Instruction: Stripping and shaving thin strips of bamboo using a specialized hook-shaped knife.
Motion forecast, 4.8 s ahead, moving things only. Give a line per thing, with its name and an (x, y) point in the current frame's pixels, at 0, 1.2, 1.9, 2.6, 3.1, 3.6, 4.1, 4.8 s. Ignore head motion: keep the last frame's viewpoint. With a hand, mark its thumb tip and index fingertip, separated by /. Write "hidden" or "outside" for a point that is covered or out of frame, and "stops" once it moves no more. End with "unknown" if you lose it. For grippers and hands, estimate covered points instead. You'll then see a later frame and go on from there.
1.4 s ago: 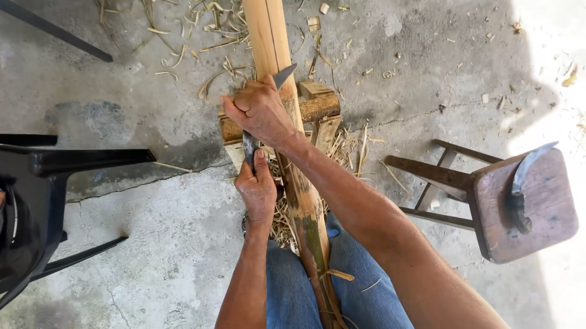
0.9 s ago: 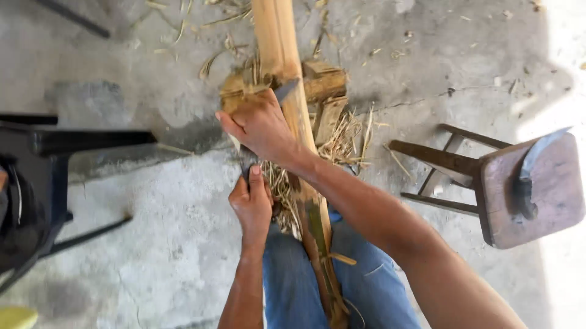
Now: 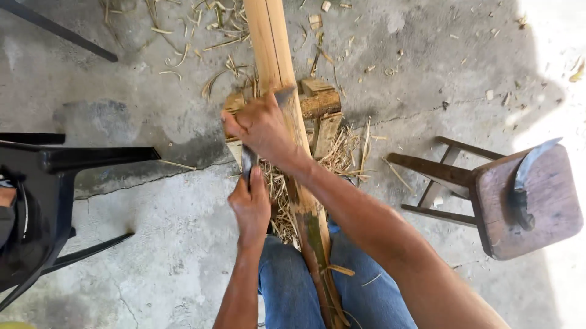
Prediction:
large curved knife with hooked wooden handle: (248, 154) (255, 124) (256, 113) (252, 121) (254, 104) (254, 122) stops
left hand: (257, 174)/(262, 190) (276, 139)/(238, 132) (273, 131)/(237, 125) (267, 123)/(243, 114) (275, 121)/(242, 111) (271, 134)/(238, 130) (275, 133)/(240, 126) (275, 132)/(240, 126)
right hand: (224, 119)/(248, 133) (309, 81)/(306, 95) (309, 69)/(308, 83) (309, 69)/(310, 85) (310, 62)/(309, 79) (307, 78)/(304, 90) (308, 67)/(306, 82) (310, 74)/(310, 91)

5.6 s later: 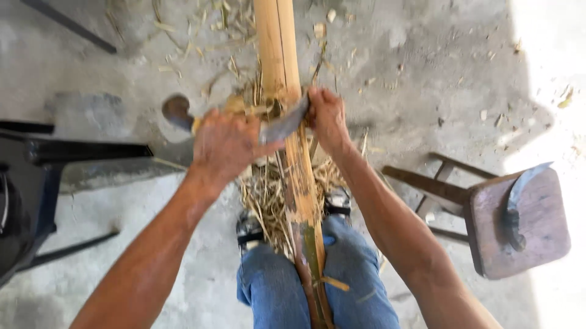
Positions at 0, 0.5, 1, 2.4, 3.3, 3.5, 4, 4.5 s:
large curved knife with hooked wooden handle: (265, 133) (270, 107) (255, 149) (259, 121) (253, 143) (256, 148) (262, 155) (261, 150)
left hand: (283, 155)/(243, 148) (286, 133)/(252, 125) (269, 163)/(235, 153) (280, 147)/(245, 143) (267, 168)/(237, 157) (271, 162)/(247, 148) (272, 167)/(245, 146) (275, 169)/(239, 161)
right hand: (314, 84)/(308, 100) (312, 63)/(309, 83) (310, 97)/(309, 113) (311, 73)/(311, 91) (315, 96)/(316, 116) (316, 86)/(315, 106) (320, 98)/(316, 115) (320, 110)/(315, 123)

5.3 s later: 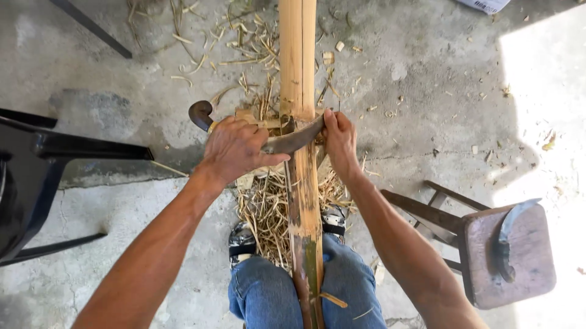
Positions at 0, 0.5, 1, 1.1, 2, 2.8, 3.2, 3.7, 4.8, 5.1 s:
large curved knife with hooked wooden handle: (273, 145) (183, 163) (180, 212) (193, 221) (216, 219) (277, 129) (280, 116) (275, 139) stops
long partly shaved bamboo pole: (302, 181) (305, 194) (300, 194) (301, 190) (299, 182) stops
left hand: (288, 160)/(253, 149) (196, 152)/(207, 164) (205, 227)/(214, 220) (220, 239)/(231, 236) (219, 247)/(238, 245) (274, 139)/(268, 156) (275, 134)/(268, 150) (270, 149)/(266, 160) (272, 145)/(268, 157) (271, 141)/(269, 150)
right hand: (330, 110)/(326, 125) (286, 140)/(321, 114) (284, 214)/(311, 188) (284, 211)/(315, 188) (379, 168)/(368, 163) (321, 109)/(328, 117) (323, 101)/(329, 107) (319, 115)/(327, 122) (318, 110)/(329, 115) (318, 104)/(329, 109)

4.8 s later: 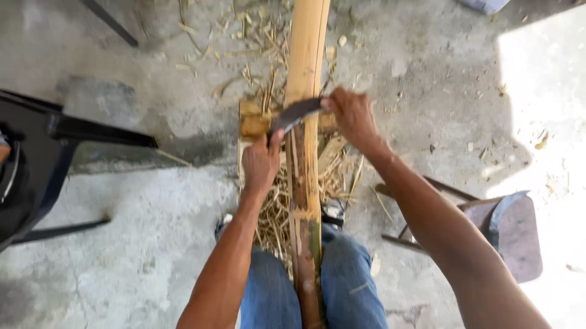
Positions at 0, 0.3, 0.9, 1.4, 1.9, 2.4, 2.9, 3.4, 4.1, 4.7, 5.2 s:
large curved knife with hooked wooden handle: (283, 121) (285, 122) (285, 110) (288, 186) (290, 94) (290, 100) (286, 105) (286, 89) (290, 159) (289, 153) (295, 206)
left hand: (279, 129)/(273, 141) (278, 125)/(274, 135) (278, 120)/(271, 134) (281, 195)/(269, 209) (285, 108)/(273, 125) (283, 111)/(275, 127) (280, 118)/(271, 133) (282, 105)/(270, 119) (283, 169)/(270, 185) (288, 162)/(274, 175) (285, 206)/(277, 222)
right hand: (324, 96)/(333, 103) (324, 91)/(333, 98) (325, 90)/(331, 100) (333, 182)/(339, 191) (327, 85)/(334, 89) (324, 92)/(329, 98) (326, 90)/(330, 94) (324, 87)/(323, 91) (329, 153)/(332, 162) (330, 146)/(330, 153) (331, 198)/(333, 203)

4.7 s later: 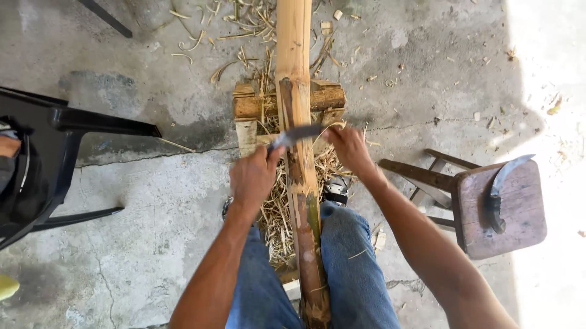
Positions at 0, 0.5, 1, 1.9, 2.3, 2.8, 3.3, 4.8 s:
large curved knife with hooked wooden handle: (285, 139) (294, 191) (279, 86) (287, 136) (289, 153) (290, 154) (289, 142) (290, 226)
left hand: (282, 149)/(270, 163) (281, 193)/(276, 207) (277, 94)/(261, 107) (281, 149)/(267, 161) (287, 173)/(272, 183) (282, 168)/(270, 178) (283, 165)/(269, 177) (280, 231)/(275, 233)
right hand: (327, 129)/(329, 135) (331, 182)/(334, 186) (320, 74)/(331, 81) (326, 126)/(331, 134) (322, 152)/(330, 152) (325, 150)/(331, 153) (325, 143)/(332, 147) (332, 234)/(337, 236)

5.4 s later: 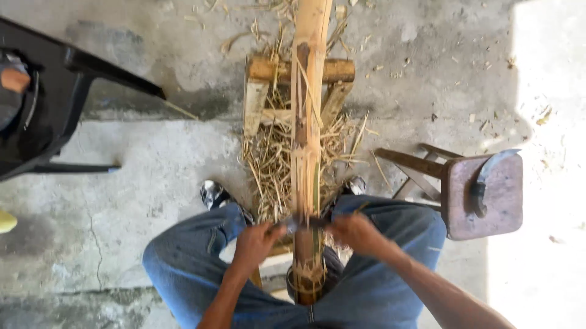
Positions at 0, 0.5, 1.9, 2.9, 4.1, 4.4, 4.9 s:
large curved knife with hooked wooden handle: (292, 224) (293, 188) (301, 159) (302, 184) (293, 131) (292, 152) (298, 138)
left hand: (281, 219)/(268, 227) (287, 196)/(271, 206) (296, 163)/(282, 173) (296, 187)/(281, 196) (286, 140)/(272, 154) (286, 162)/(274, 174) (296, 149)/(280, 159)
right hand: (330, 215)/(338, 215) (332, 190)/(334, 194) (329, 157)/(329, 158) (327, 191)/(331, 195) (323, 130)/(324, 133) (321, 155)/(324, 157) (324, 141)/(328, 146)

